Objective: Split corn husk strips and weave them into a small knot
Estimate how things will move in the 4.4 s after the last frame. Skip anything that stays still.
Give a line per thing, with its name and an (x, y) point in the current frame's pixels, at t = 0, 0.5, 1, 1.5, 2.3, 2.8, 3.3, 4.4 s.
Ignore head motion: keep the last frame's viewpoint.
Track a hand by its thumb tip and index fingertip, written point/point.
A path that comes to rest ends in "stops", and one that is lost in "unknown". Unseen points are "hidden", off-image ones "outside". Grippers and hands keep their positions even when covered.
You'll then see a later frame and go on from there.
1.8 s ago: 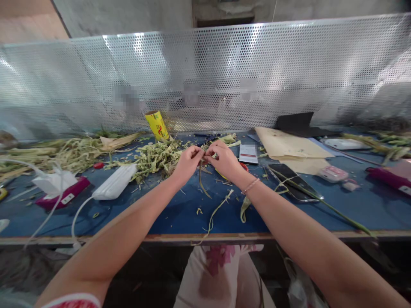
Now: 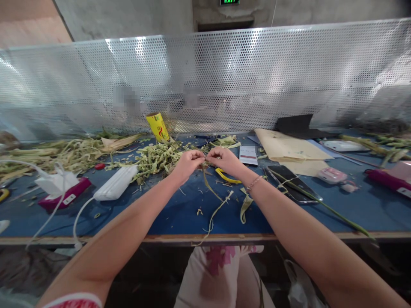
left hand: (207, 160)/(204, 158) (209, 158)/(206, 160) (208, 155)/(204, 159) (209, 156)/(205, 159) (206, 158)/(204, 158) (204, 157)/(203, 157) (202, 156)/(202, 155) (203, 152)/(201, 156)

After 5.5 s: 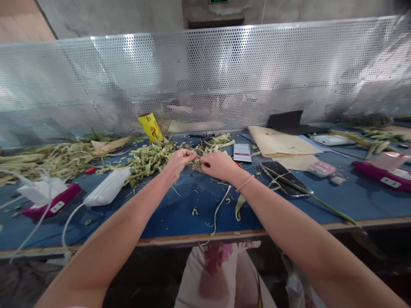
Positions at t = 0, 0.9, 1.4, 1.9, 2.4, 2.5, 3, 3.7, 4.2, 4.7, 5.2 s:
left hand: (198, 154)/(194, 157) (197, 149)/(193, 152) (203, 155)/(200, 153) (200, 158)/(200, 150) (201, 156)/(197, 150) (200, 156)/(197, 150) (201, 155)/(198, 152) (196, 151)/(194, 157) (194, 151)/(191, 157) (195, 150)/(193, 157) (201, 154)/(197, 155)
right hand: (204, 165)/(207, 170) (204, 156)/(205, 162) (204, 154)/(206, 160) (204, 153)/(206, 159) (202, 154)/(203, 158) (201, 155)/(202, 157) (202, 155)/(204, 157) (202, 157)/(209, 165) (197, 159)/(201, 167) (199, 160)/(205, 167) (205, 153)/(210, 159)

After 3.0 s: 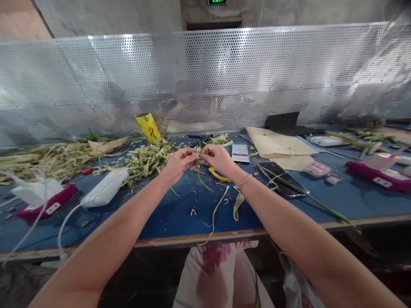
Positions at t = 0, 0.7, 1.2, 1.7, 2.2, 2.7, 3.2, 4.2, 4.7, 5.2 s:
left hand: (199, 155)/(196, 153) (194, 152)/(192, 157) (192, 151)/(190, 157) (193, 151)/(191, 158) (199, 154)/(195, 156) (200, 159)/(197, 153) (200, 160)/(196, 152) (201, 159)/(195, 155) (192, 152)/(189, 159) unknown
right hand: (201, 156)/(202, 157) (201, 158)/(207, 165) (196, 160)/(199, 168) (197, 160)/(203, 167) (203, 153)/(208, 160) (204, 151)/(205, 157) (202, 151)/(203, 156) (202, 153)/(203, 157) (199, 160)/(201, 168) (196, 161)/(199, 168)

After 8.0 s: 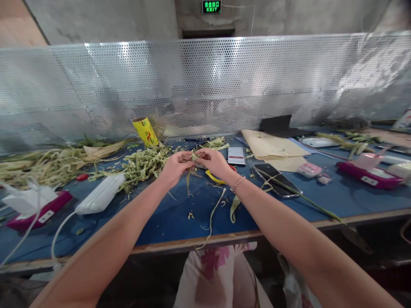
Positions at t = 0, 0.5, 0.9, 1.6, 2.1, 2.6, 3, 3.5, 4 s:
woven corn husk strip knot: (193, 159) (194, 159) (182, 157) (181, 157) (169, 156) stops
scissors with yellow and red handles: (207, 172) (207, 172) (207, 169) (207, 167) (205, 159) (203, 157) stops
left hand: (196, 163)/(192, 155) (195, 165)/(192, 155) (184, 160)/(179, 152) (188, 157)/(183, 154) (171, 148)/(167, 149) (169, 149)/(167, 148) (170, 150)/(168, 149) stops
right hand: (196, 160)/(194, 156) (197, 162)/(195, 155) (214, 173)/(212, 169) (215, 172)/(215, 170) (217, 166)/(218, 163) unknown

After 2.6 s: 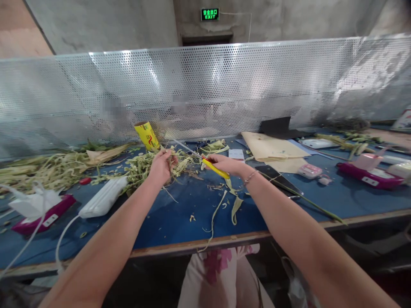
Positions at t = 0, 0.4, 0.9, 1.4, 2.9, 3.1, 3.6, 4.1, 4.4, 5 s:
scissors with yellow and red handles: (204, 159) (202, 158) (201, 159) (202, 159) (209, 149) (205, 153) (203, 156) stops

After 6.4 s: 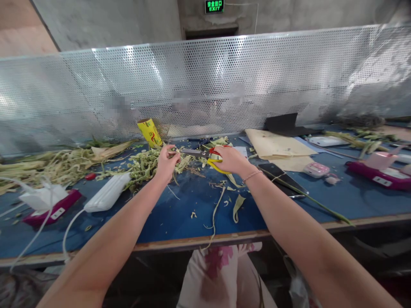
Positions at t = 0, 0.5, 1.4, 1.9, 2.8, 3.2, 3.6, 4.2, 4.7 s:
left hand: (180, 154)/(175, 147) (181, 156)/(177, 147) (178, 154)/(171, 146) (178, 152)/(174, 149) (172, 148)/(169, 151) (175, 150)/(171, 151) (176, 152)/(173, 151) stops
right hand: (213, 162)/(215, 156) (213, 163)/(215, 156) (211, 161)/(214, 158) (215, 157)/(218, 155) (206, 165)/(210, 163) (205, 165)/(211, 164) (205, 164)/(211, 164) (206, 165)/(212, 167) (206, 165)/(215, 168)

